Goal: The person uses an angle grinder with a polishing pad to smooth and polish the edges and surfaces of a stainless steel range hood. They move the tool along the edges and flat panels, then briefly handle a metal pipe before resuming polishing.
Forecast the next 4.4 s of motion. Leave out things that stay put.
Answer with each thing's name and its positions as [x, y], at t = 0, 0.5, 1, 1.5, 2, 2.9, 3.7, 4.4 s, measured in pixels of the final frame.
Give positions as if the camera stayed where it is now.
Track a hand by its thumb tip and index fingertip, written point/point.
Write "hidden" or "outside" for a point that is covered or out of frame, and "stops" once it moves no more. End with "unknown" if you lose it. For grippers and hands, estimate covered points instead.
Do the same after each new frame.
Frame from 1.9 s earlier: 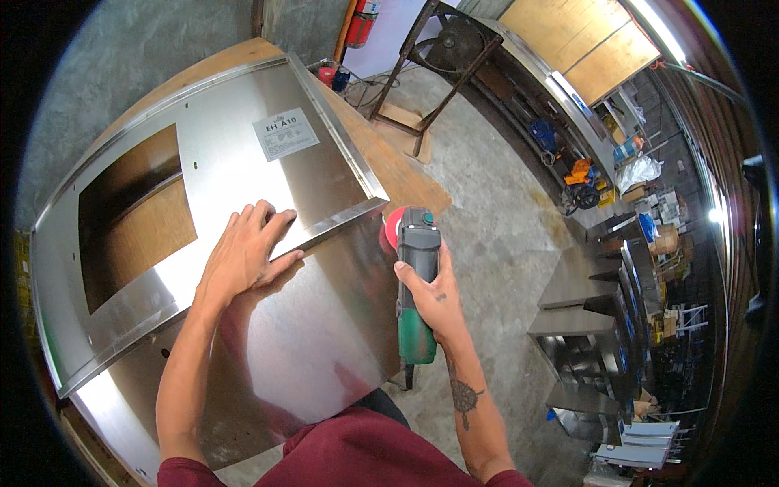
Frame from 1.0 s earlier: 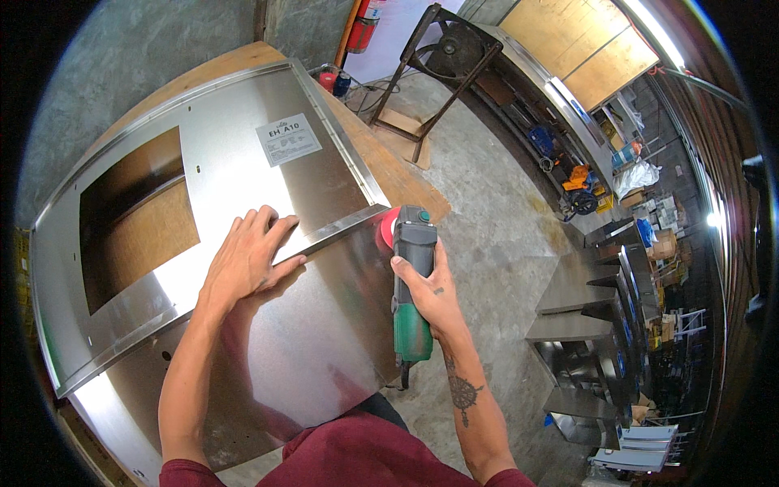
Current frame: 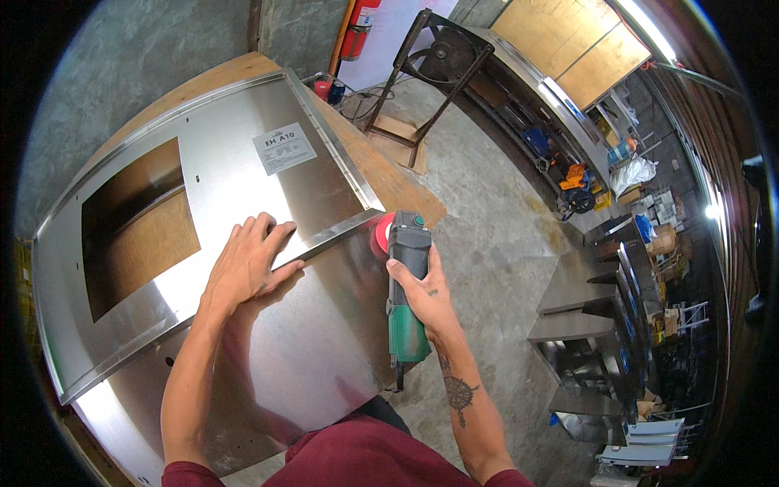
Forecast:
green and black angle grinder with red pad: [408, 275] [413, 280] [410, 279] [431, 303] [419, 298] [427, 333] [434, 366] [462, 384]
left hand: [299, 265]/[288, 230] [300, 267]/[290, 231] [301, 270]/[290, 234] [302, 271]/[294, 235] [303, 273]/[293, 237] [299, 266]/[294, 230] [292, 259]/[288, 225] [317, 293]/[322, 264]
right hand: [391, 262]/[416, 239] [397, 264]/[427, 239] [394, 264]/[424, 241] [414, 299]/[458, 271] [404, 292]/[441, 265] [414, 330]/[454, 308] [422, 365]/[457, 349] [462, 377]/[474, 369]

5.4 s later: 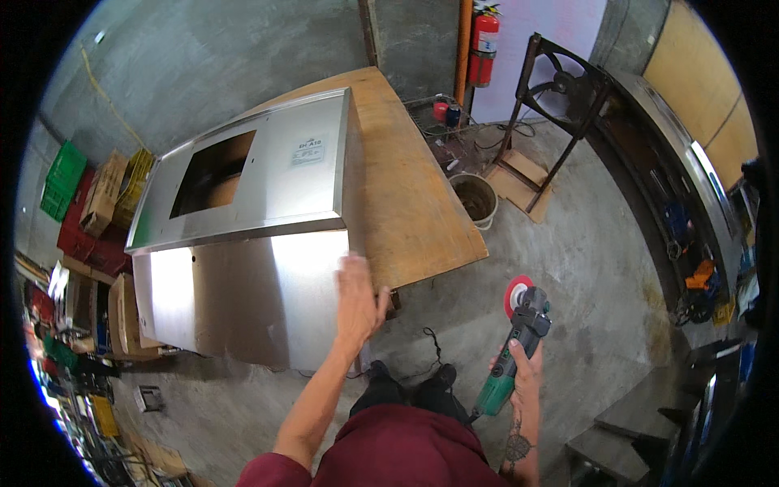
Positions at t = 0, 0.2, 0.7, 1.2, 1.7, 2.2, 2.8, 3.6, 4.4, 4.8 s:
green and black angle grinder with red pad: [517, 338] [507, 313] [419, 280] [394, 267] [394, 253] stops
left hand: [379, 289]/[356, 264] [381, 301]/[379, 280] [420, 324]/[412, 302] [418, 275]/[417, 276] [421, 261]/[419, 268] [422, 257]/[418, 266] stops
right hand: [513, 341]/[522, 329] [507, 316]/[508, 302] [403, 300]/[429, 263] [388, 287]/[393, 249] [388, 274]/[400, 240] [388, 271]/[400, 235] stops

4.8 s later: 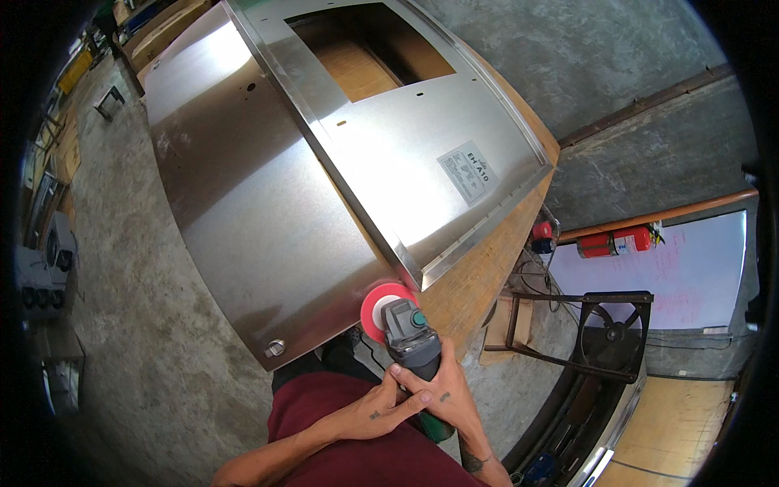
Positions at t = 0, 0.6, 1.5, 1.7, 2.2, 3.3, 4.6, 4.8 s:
green and black angle grinder with red pad: [414, 351] [423, 355] [416, 351] [416, 351] [419, 353] [416, 354] [504, 351] [480, 353]
left hand: [427, 396]/[406, 370] [436, 408]/[413, 386] [428, 400]/[411, 369] [426, 397]/[410, 369] [429, 402]/[410, 374] [428, 400]/[412, 370] [475, 430]/[466, 381] [452, 433]/[446, 385]
right hand: [393, 370]/[428, 342] [400, 379]/[439, 344] [396, 370]/[431, 343] [395, 369]/[429, 342] [397, 372]/[431, 343] [396, 372]/[431, 345] [514, 353]/[516, 340] [483, 352]/[488, 339]

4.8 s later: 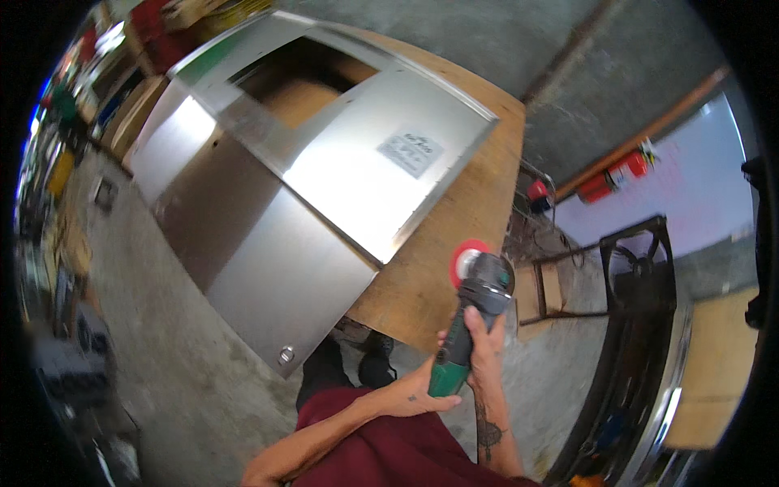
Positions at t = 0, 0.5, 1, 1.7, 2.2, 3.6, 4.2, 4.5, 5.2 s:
green and black angle grinder with red pad: [471, 314] [399, 326] [385, 322] [385, 323] [385, 321] [380, 323] stops
left hand: [463, 401]/[452, 356] [350, 164]/[337, 173] [345, 161]/[330, 178] stops
right hand: [469, 310]/[478, 300] [388, 318]/[427, 305] [376, 317]/[414, 306] [373, 318]/[415, 307] [373, 318]/[417, 307] [370, 316]/[412, 306] [381, 315]/[390, 303] stops

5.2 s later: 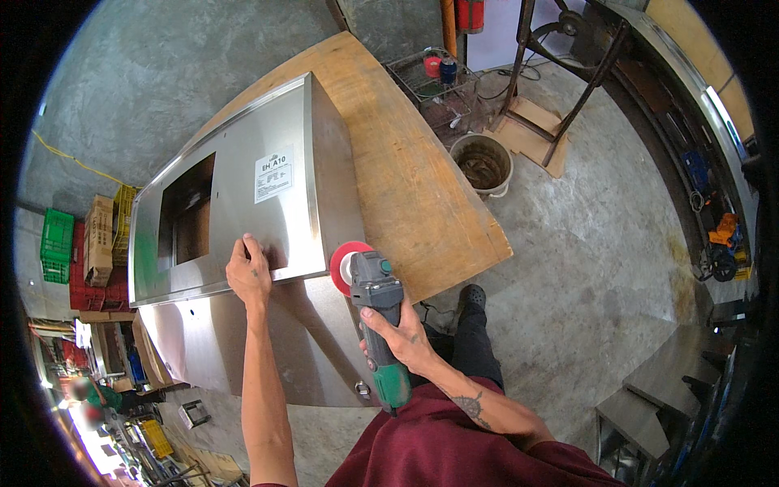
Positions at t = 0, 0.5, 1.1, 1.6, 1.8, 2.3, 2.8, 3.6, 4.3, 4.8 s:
right hand: [364, 313]/[376, 287] [363, 314]/[376, 286] [363, 314]/[377, 282] [365, 312]/[397, 269] [364, 313]/[395, 270] [362, 315]/[394, 270] [361, 315]/[396, 267] stops

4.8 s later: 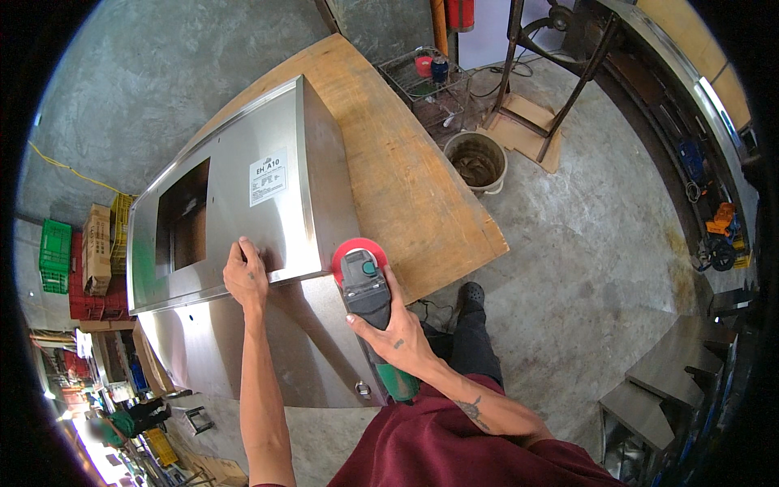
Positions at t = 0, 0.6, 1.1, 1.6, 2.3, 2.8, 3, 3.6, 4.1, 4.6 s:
green and black angle grinder with red pad: [372, 310] [373, 309] [369, 310] [368, 310] [411, 301] [419, 299] [431, 296] [438, 283] [468, 301] [439, 315]
stainless steel range hood: [241, 265] [241, 265] [241, 265] [241, 265] [241, 265] [241, 265] [241, 265] [241, 265] [241, 265] [256, 280]
left hand: [243, 238]/[254, 257] [243, 239]/[253, 258] [244, 237]/[253, 258] [244, 238]/[253, 258] [331, 277]/[299, 263] [273, 279]/[282, 267] [342, 323]/[330, 312] [500, 329]/[458, 324] [352, 395]/[358, 379] [351, 410]/[351, 389]
right hand: [353, 320]/[391, 269] [351, 319]/[391, 269] [349, 324]/[389, 266] [350, 323]/[390, 266] [391, 304]/[433, 263] [399, 302]/[439, 260] [410, 297]/[444, 255] [439, 307]/[443, 301] [469, 324]/[469, 305] [435, 346]/[436, 317]

